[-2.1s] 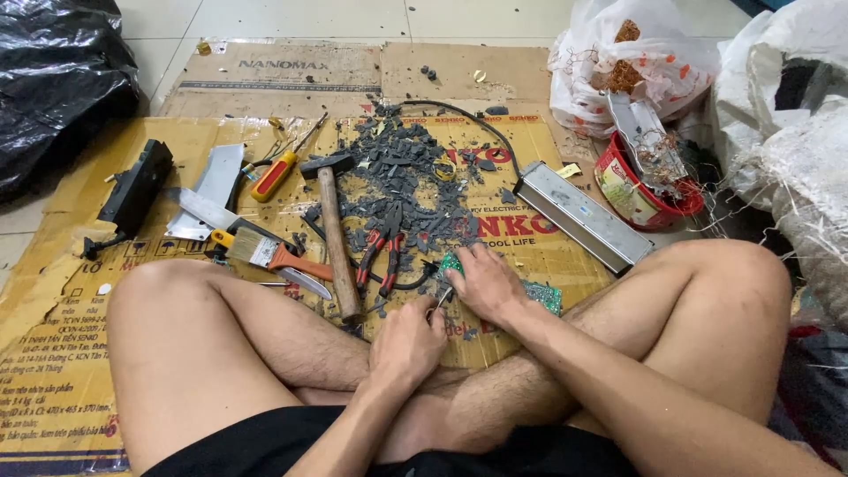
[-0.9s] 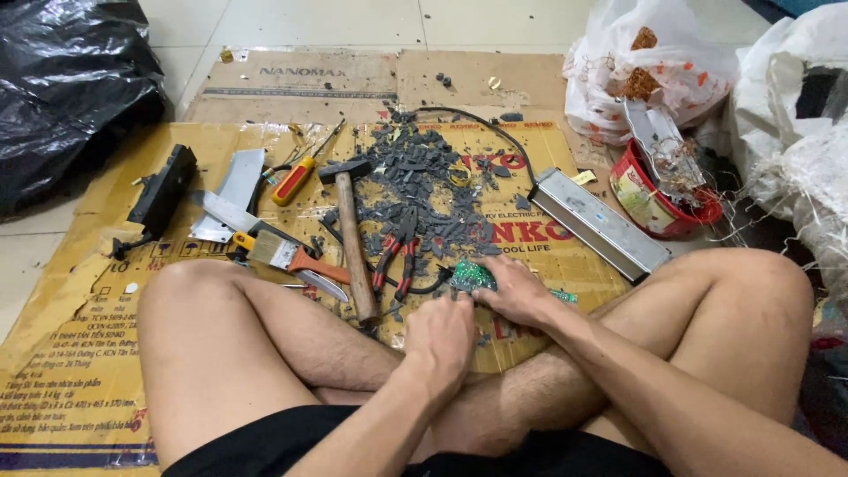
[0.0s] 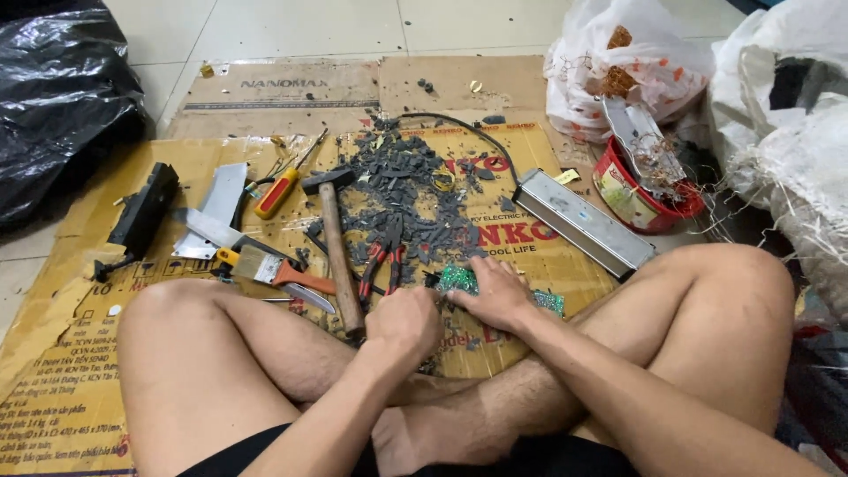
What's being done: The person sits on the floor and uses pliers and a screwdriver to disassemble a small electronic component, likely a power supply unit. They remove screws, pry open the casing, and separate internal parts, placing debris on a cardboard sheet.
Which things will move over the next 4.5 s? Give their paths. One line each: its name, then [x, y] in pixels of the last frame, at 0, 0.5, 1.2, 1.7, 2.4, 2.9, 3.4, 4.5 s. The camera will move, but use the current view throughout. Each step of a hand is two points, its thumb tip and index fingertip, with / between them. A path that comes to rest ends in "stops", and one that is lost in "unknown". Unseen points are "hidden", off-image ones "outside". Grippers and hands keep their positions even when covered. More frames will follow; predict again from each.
long green circuit board with yellow component: [498, 291] [498, 290] [501, 290] [499, 292] [496, 285] [478, 289] [465, 286] [477, 296]
screwdriver with amber handle: hidden hidden hidden hidden hidden [415, 308] [387, 295] [403, 297]
left hand: [422, 320]/[432, 315] [423, 316]/[428, 316] [431, 309]/[431, 315] [451, 300]/[440, 313] [441, 306]/[449, 304] [424, 311]/[429, 301] [406, 306]/[391, 281] [412, 306]/[422, 305]
right hand: [450, 293]/[464, 271] [450, 294]/[464, 270] [453, 296]/[465, 271] [464, 297]/[466, 274] [458, 292]/[470, 271] [443, 299]/[459, 278] [441, 293]/[456, 289] [459, 300]/[471, 269]

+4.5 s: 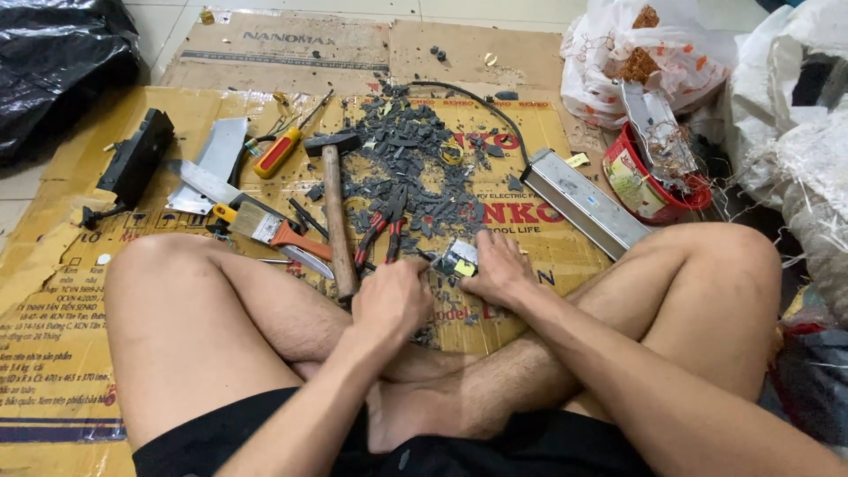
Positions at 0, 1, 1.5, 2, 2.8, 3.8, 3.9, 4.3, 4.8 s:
long green circuit board with yellow component: [482, 278] [498, 257] [498, 250] [499, 248] [487, 264] [492, 271] [492, 270] [490, 268] [505, 265]
screwdriver with amber handle: [416, 270] [396, 290] stops
short black cable: [408, 253] [446, 252] [453, 252] [461, 251] [449, 259] [439, 266] [441, 265] [445, 238] hidden
left hand: [419, 282]/[428, 282] [458, 224]/[449, 237] [450, 236]/[440, 244] [459, 227]/[456, 242] [455, 265]/[442, 270] [445, 253]/[434, 261] [445, 252]/[437, 260] [453, 232]/[414, 223] [436, 190]/[445, 184]
right hand: [464, 281]/[478, 251] [457, 258]/[483, 229] [473, 247]/[493, 221] [479, 243]/[497, 221] [465, 265]/[480, 236] [449, 271]/[471, 247] [441, 264]/[479, 239] [448, 244]/[477, 231] [491, 201]/[482, 211]

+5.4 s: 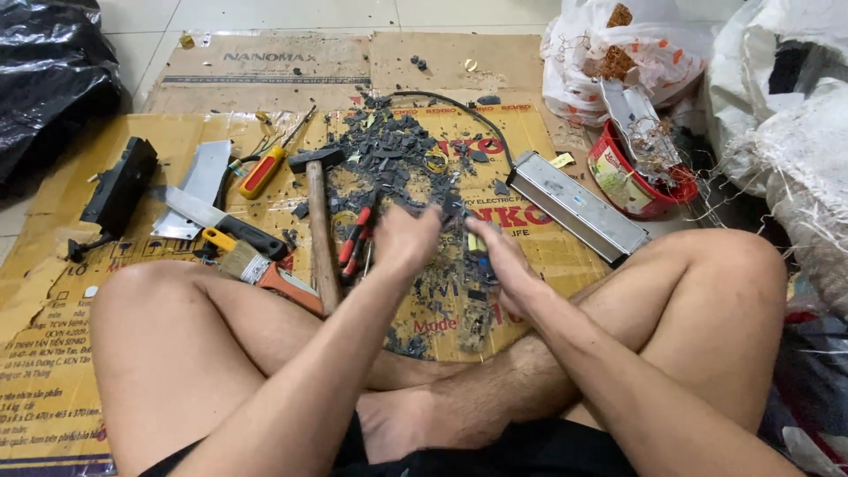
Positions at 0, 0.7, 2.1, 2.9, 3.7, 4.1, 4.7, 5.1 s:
long green circuit board with yellow component: [477, 276] [472, 291] [490, 265] [484, 284] [493, 271] [498, 278] [488, 290] [487, 289]
red and black pliers: [358, 236] [358, 236] [433, 261] [419, 254] [433, 258] [421, 265] [434, 267] [438, 262]
short black cable: hidden hidden [413, 238] [417, 234] [401, 247] [405, 237] [397, 251] [396, 250]
left hand: [440, 215]/[411, 220] [442, 234]/[447, 246] [411, 287]/[407, 276] [387, 267]/[400, 251] [414, 288]/[420, 254] [400, 275]/[411, 238] [421, 282]/[420, 276] [432, 286]/[428, 276]
right hand: [465, 217]/[475, 233] [454, 227]/[466, 240] [492, 214]/[475, 232] [470, 221]/[467, 244] [483, 215]/[474, 245] [470, 217]/[469, 247] [456, 228]/[465, 252] [454, 224]/[471, 254]

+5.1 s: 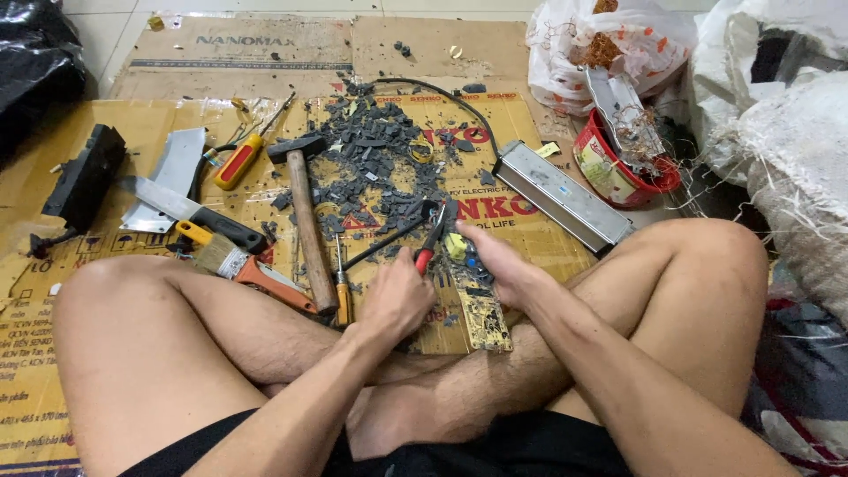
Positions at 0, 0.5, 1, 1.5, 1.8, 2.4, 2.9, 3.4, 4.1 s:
long green circuit board with yellow component: [474, 282] [472, 271] [474, 263] [474, 269] [483, 268] [518, 227] [517, 221] [511, 217] [500, 254]
red and black pliers: [425, 256] [428, 258] [364, 236] [384, 253] [397, 254] [434, 225] [452, 225] [454, 229] [395, 226]
short black cable: [382, 242] [382, 240] [402, 242] [409, 240] [400, 244] [380, 253] [363, 260] [387, 235] [420, 199]
left hand: [419, 279]/[415, 269] [443, 252]/[437, 254] [377, 255]/[373, 253] [381, 264]/[377, 265] [392, 271]/[384, 272] [427, 249]/[426, 252] [454, 243]/[453, 253] [462, 226]/[464, 232] [409, 230]/[406, 227]
right hand: [441, 216]/[458, 246] [452, 204]/[457, 229] [451, 200]/[444, 238] [456, 211]/[457, 232] [441, 219]/[449, 224] [474, 190]/[491, 170] [480, 209]/[484, 179] [473, 201]/[484, 184] [480, 222]/[493, 223]

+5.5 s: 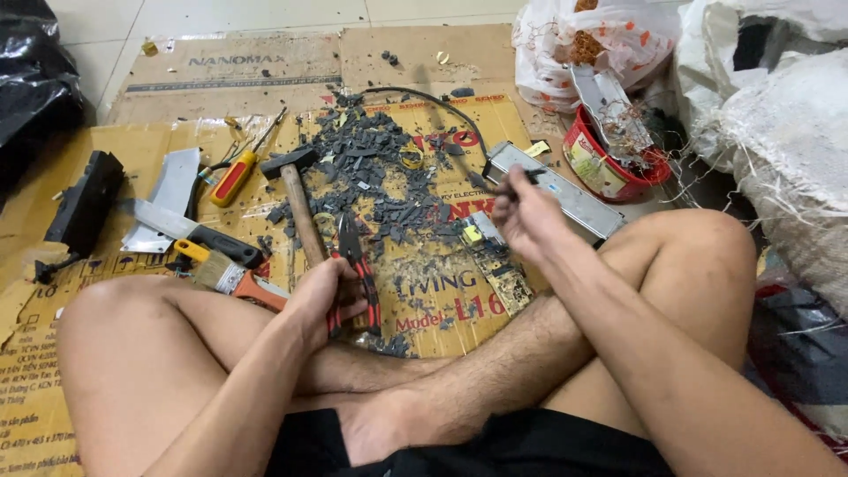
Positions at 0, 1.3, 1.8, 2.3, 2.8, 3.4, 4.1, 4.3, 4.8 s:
long green circuit board with yellow component: [494, 260] [452, 285] [447, 284] [447, 284] [450, 284] stops
red and black pliers: [352, 272] [320, 234] stops
screwdriver with amber handle: hidden hidden [324, 278] [346, 275] [369, 271] [379, 265] [404, 255] [394, 283] [392, 304]
short black cable: [493, 188] [520, 132] stops
left hand: [355, 276]/[357, 274] [329, 269]/[330, 252] [319, 301]/[318, 289] [365, 264]/[361, 275] [380, 262]/[382, 275] [386, 261]/[385, 276] [409, 247]/[407, 256] [396, 276]/[384, 284] [395, 305]/[402, 308]
right hand: [522, 169]/[508, 182] [416, 275]/[430, 258] [415, 280]/[429, 256] [420, 290]/[432, 255] stops

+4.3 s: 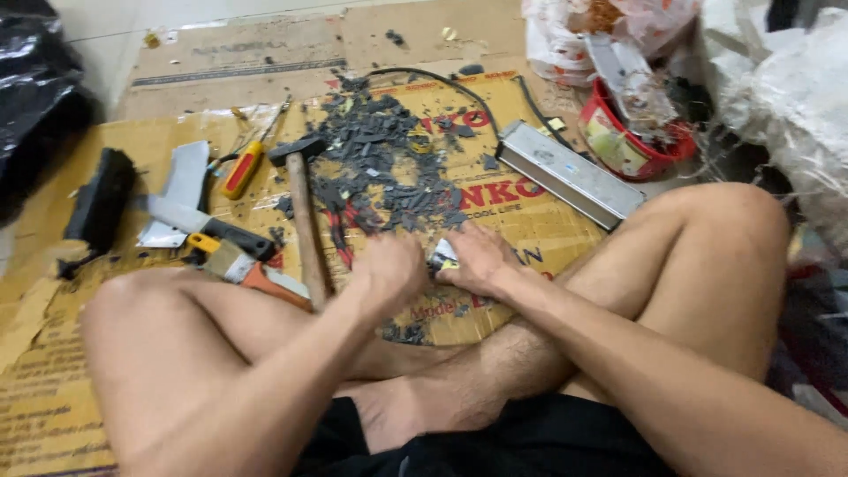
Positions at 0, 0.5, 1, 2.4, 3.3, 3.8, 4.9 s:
long green circuit board with yellow component: [466, 273] [466, 275] [472, 261] [488, 254] [493, 254] [494, 248] [491, 246]
red and black pliers: [344, 223] [344, 223] [344, 223] [400, 260] [408, 260] [443, 271] [430, 262]
screwdriver with amber handle: [408, 269] [407, 289] [424, 276] [360, 321] hidden hidden hidden
left hand: [411, 262]/[398, 271] [410, 291]/[417, 294] [422, 296]/[426, 264] [404, 279]/[393, 282] [410, 265]/[404, 269] [466, 254]/[469, 278] [444, 233]/[457, 255]
right hand: [442, 276]/[452, 247] [436, 278]/[450, 247] [440, 253]/[458, 232] [452, 238]/[480, 217] [485, 193]/[483, 213] [486, 177]/[484, 198] [502, 172]/[488, 204]

